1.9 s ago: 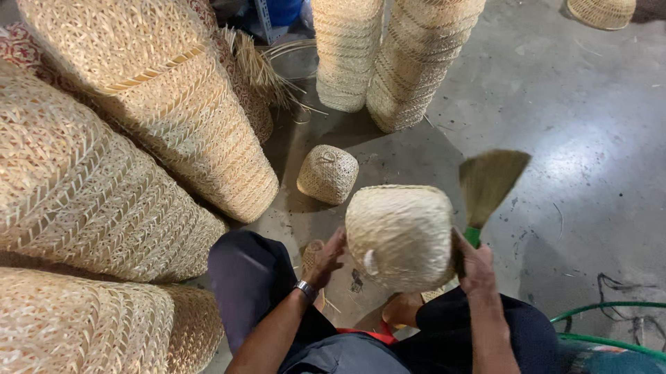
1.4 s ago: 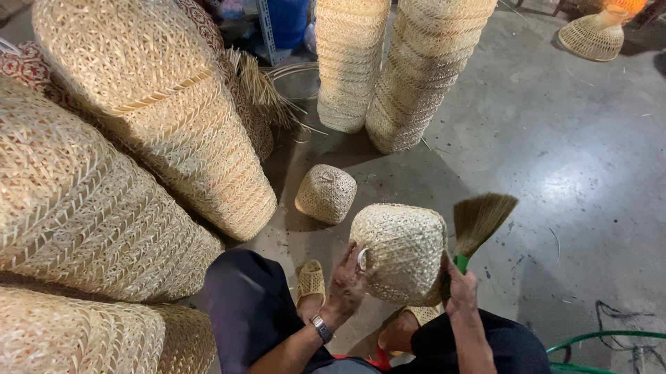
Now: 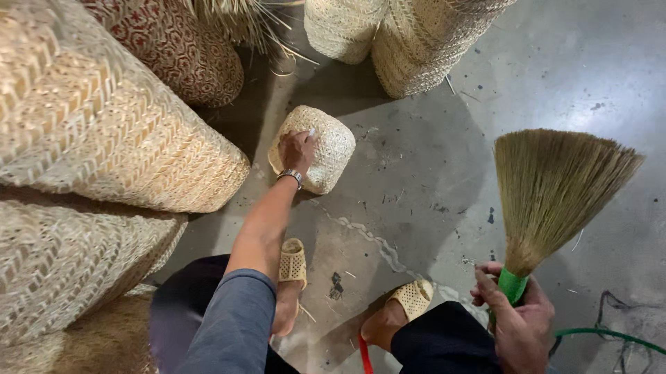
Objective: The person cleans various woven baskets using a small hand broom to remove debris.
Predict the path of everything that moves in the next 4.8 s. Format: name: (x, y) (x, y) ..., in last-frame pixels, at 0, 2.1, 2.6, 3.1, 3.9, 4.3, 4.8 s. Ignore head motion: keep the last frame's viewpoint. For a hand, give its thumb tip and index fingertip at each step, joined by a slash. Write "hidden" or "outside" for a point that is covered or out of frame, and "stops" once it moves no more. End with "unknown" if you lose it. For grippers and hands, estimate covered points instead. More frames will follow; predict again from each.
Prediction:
small hand broom with green handle: (543, 213) (512, 249) (488, 251) (488, 254) (477, 253) (467, 277) (491, 255)
domed woven basket with loop: (279, 158) hidden outside outside outside hidden hidden
right hand: (485, 276)/(486, 269) (473, 287)/(493, 299) (468, 286)/(492, 298) (466, 289)/(492, 301) (457, 296)/(489, 305) (459, 330)/(482, 326) (477, 322)/(497, 299)

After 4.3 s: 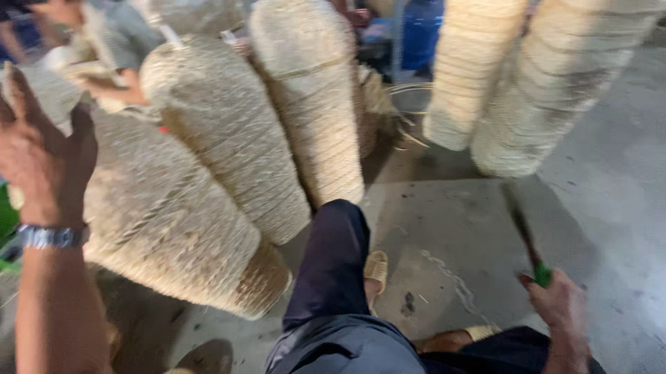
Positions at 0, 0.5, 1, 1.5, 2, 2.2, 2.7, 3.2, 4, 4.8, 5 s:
small hand broom with green handle: (526, 237) (537, 205) (612, 152) outside (664, 4) outside outside (638, 32) (635, 32) (630, 24) (615, 21)
tall stack of nested woven baskets: (557, 83) (557, 83) (557, 83) (557, 83) (556, 81) (565, 78) (574, 70) (562, 72) (558, 71) (554, 72) (562, 59)
left hand: (86, 119)/(22, 86) (340, 134)/(339, 97) (443, 207)/(445, 192) (438, 213)/(442, 197) (434, 222)/(438, 208) (432, 226)/(436, 213) (420, 236)/(432, 229) (418, 232)/(431, 231) (418, 236)/(430, 231) (420, 237)/(428, 232) (424, 235)/(433, 226)
right hand: (521, 276)/(542, 284) (530, 248)/(547, 244) (596, 196)/(610, 205) outside (653, 16)/(657, 1) outside outside (627, 60)/(631, 47) (627, 59)/(633, 49) (633, 34)/(643, 21) (620, 45)/(638, 24)

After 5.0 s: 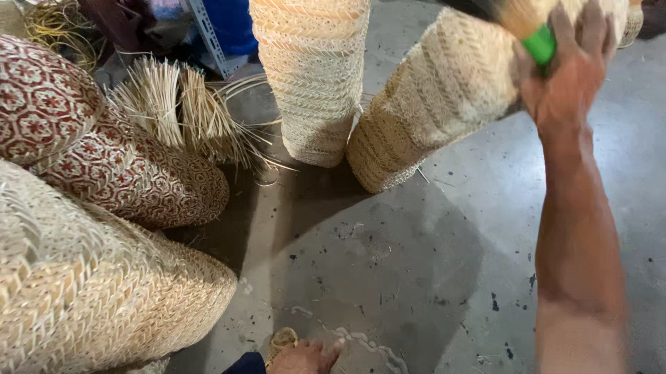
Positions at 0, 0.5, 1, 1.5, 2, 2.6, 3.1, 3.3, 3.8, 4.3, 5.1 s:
small hand broom with green handle: (522, 23) (620, 209) outside (576, 288) (569, 291) (577, 271) (378, 266) (377, 270) (436, 297) (468, 353) outside
tall stack of nested woven baskets: (458, 91) (547, 182) (492, 258) (495, 255) (503, 243) (478, 294) (497, 308) (500, 313) (561, 365) outside outside
square woven basket with loop: hidden hidden hidden hidden hidden (361, 298) (373, 300) (372, 306) (329, 336) (373, 370) (325, 359)
left hand: outside/(342, 342) outside/(346, 350) (340, 287)/(336, 261) (381, 180)/(367, 162) (398, 171)/(375, 151) (365, 335)/(347, 344) (381, 325)/(379, 331) (380, 339)/(380, 347) (330, 367)/(330, 365) outside outside/(270, 360)
right hand: (532, 64)/(556, 32) outside (630, 366)/outside (568, 329)/(582, 343) (570, 335)/(583, 343) (560, 318)/(570, 326) (391, 311)/(405, 292) (396, 315)/(409, 295) (438, 344)/(455, 334) outside outside

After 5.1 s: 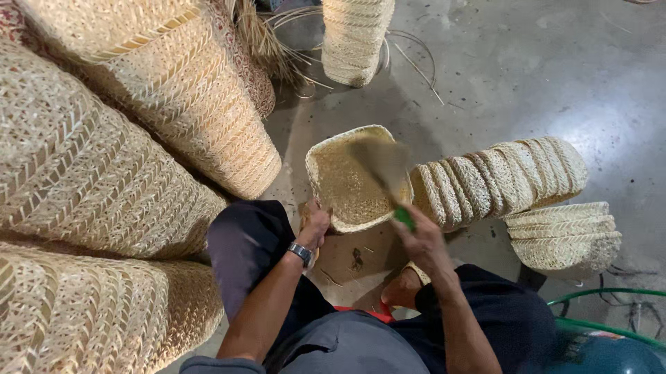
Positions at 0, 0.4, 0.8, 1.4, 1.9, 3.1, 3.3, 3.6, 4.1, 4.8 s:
small hand broom with green handle: (385, 179) (392, 153) (381, 173) (346, 213) (346, 225) (467, 144) (447, 132) (426, 227) (429, 202) (407, 163)
square woven basket with loop: (357, 179) (361, 193) (353, 188) (366, 172) (353, 179) (380, 174) (363, 153) (336, 136) (364, 167) (348, 157)
left hand: (332, 206)/(319, 182) (328, 210)/(312, 185) (322, 214)/(302, 180) (329, 199)/(315, 182) (320, 192)/(303, 178) (366, 234)/(374, 220) (349, 209)/(353, 207) (338, 178)/(335, 171) (339, 179)/(343, 172) (324, 160)/(331, 156)
right hand: (398, 220)/(397, 206) (404, 197)/(407, 187) (396, 214)/(392, 205) (383, 229)/(375, 221) (378, 240)/(372, 231) (432, 200)/(439, 196) (445, 195)/(450, 177) (438, 244)/(439, 229) (443, 218)/(444, 208) (436, 204)/(430, 196)

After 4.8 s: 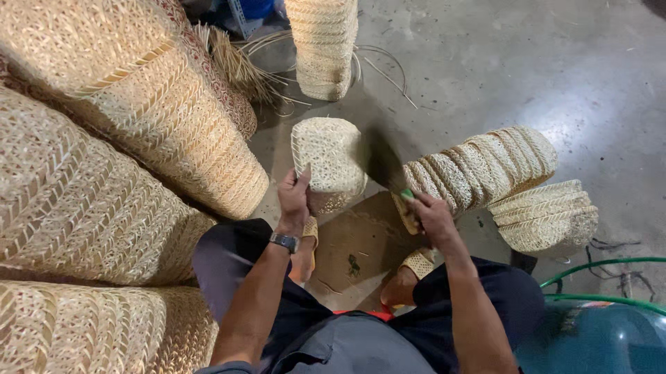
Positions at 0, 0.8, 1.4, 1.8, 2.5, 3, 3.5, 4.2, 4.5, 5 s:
small hand broom with green handle: (385, 166) (402, 196) (409, 197) (424, 197) (396, 206) (390, 199) (346, 182) (348, 184) (359, 178) (445, 144)
square woven basket with loop: (329, 164) (335, 172) (303, 160) (281, 165) (247, 258) (236, 267) stops
left hand: (306, 170)/(313, 166) (298, 169)/(308, 167) (286, 158)/(292, 161) (244, 177)/(251, 186) (281, 269)/(255, 252) (267, 268)/(245, 251) (320, 297)/(310, 284) (330, 279)/(320, 275) (330, 281)/(320, 277) (316, 302)/(304, 296)
right hand: (416, 202)/(411, 195) (415, 217)/(412, 213) (424, 222)/(424, 211) (445, 229)/(448, 220) (419, 231)/(425, 219) (421, 225)/(423, 212) (373, 203)/(371, 186) (371, 195)/(369, 188) (388, 192)/(383, 178) (463, 171)/(464, 161)

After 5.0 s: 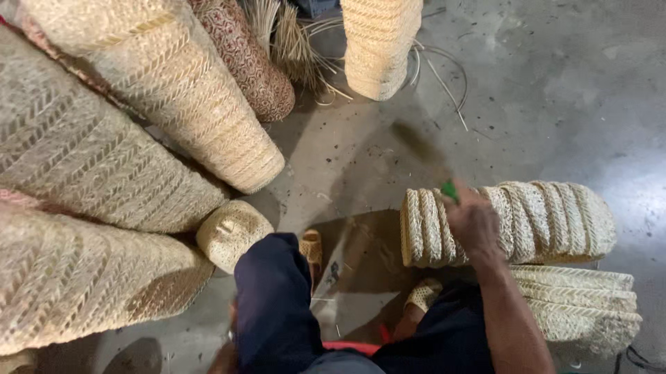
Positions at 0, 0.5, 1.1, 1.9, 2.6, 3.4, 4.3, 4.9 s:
small hand broom with green handle: (427, 158) (494, 98) (395, 167) (376, 182) (391, 146) (372, 169) (371, 208) (415, 149)
tall stack of nested woven baskets: (508, 223) (508, 223) (490, 200) (486, 195) (478, 201) stops
square woven basket with loop: (411, 228) (411, 228) (398, 225) (381, 239) (312, 184) (280, 304) (247, 309) (308, 315)
left hand: (261, 302)/(252, 293) (343, 190)/(347, 189) (392, 214)/(393, 222) (375, 220)/(379, 219) (326, 205)/(322, 201) (243, 186)/(253, 194) (250, 190)/(255, 205) (337, 260)/(335, 245)
right hand: (439, 195)/(446, 183) (462, 169)/(475, 172) (408, 206)/(419, 202) (406, 231)/(411, 208) (402, 187)/(408, 180) (411, 220)/(410, 195) (397, 235)/(394, 230) (388, 216)/(406, 217)

